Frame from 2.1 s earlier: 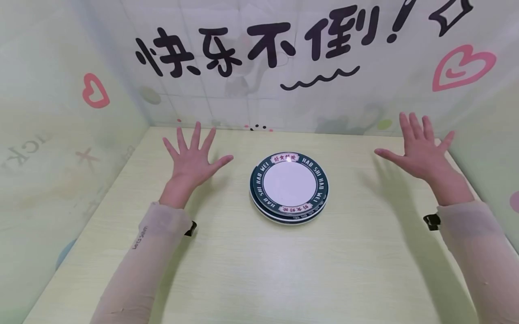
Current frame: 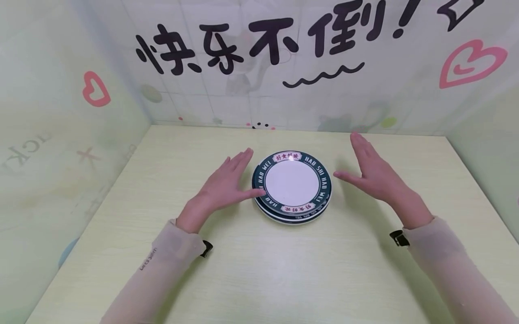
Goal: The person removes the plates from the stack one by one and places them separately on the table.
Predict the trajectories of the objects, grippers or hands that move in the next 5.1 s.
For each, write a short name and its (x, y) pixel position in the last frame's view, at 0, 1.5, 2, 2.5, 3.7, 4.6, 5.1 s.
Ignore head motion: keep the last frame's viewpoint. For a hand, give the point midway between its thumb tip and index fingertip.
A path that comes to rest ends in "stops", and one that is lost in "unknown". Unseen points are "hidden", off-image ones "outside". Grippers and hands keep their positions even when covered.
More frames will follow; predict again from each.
right hand: (337, 154) (314, 176) (314, 177) (315, 175) (314, 173) (317, 171) (320, 170)

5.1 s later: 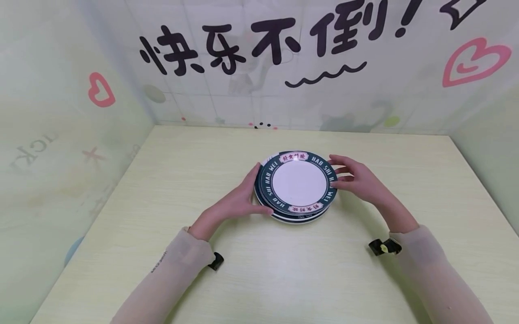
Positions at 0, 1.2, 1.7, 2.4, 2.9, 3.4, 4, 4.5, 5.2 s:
white plate with green lettered rim: (298, 183) (304, 184) (304, 183) (305, 183) (305, 184) (306, 184) (307, 183) (312, 178) (321, 170)
right hand: (322, 170) (328, 172) (327, 173) (327, 174) (328, 174) (329, 171) (330, 170) (335, 165) (346, 159)

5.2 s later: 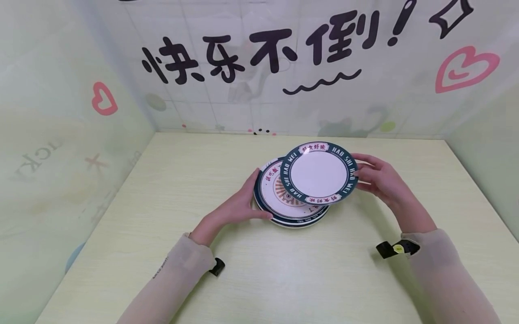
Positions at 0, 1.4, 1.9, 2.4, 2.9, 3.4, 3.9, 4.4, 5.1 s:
white plate with green lettered rim: (319, 174) (342, 156) (350, 151) (360, 147) (366, 147) (370, 148) (368, 149) (367, 151) (365, 155)
right hand: (343, 163) (368, 149) (377, 146) (385, 144) (391, 146) (392, 150) (390, 151) (387, 153) (383, 157)

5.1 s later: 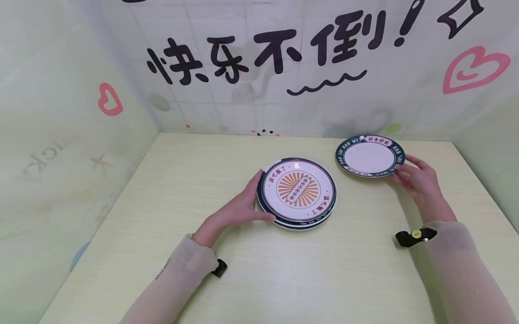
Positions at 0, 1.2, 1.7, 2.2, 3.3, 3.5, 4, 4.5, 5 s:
right hand: (389, 159) (390, 165) (392, 164) (393, 162) (383, 160) (379, 160) (370, 161) (356, 163) (343, 166)

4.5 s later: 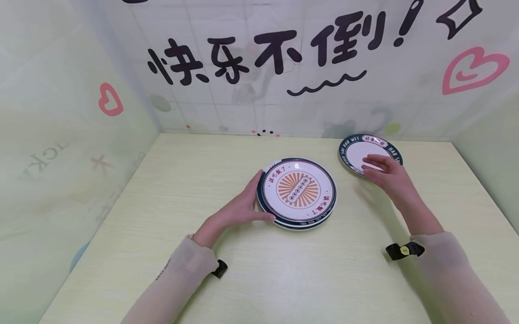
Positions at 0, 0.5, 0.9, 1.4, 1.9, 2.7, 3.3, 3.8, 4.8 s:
white plate with orange sunburst: (298, 190) (298, 190) (298, 190) (298, 190) (298, 190) (298, 191) (301, 190) (303, 191) (311, 191)
right hand: (356, 163) (343, 166) (334, 171) (328, 177) (323, 178) (322, 181) (324, 180) (326, 181) (333, 180)

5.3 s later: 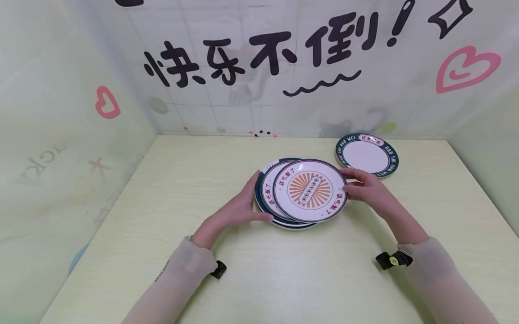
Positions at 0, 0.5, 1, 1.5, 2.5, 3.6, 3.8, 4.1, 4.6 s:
white plate with orange sunburst: (310, 191) (311, 191) (311, 191) (313, 191) (320, 187) (337, 177) (343, 174) (351, 170) (361, 166)
right hand: (332, 179) (334, 180) (333, 179) (336, 179) (344, 176) (363, 168) (370, 166) (379, 164) (390, 161)

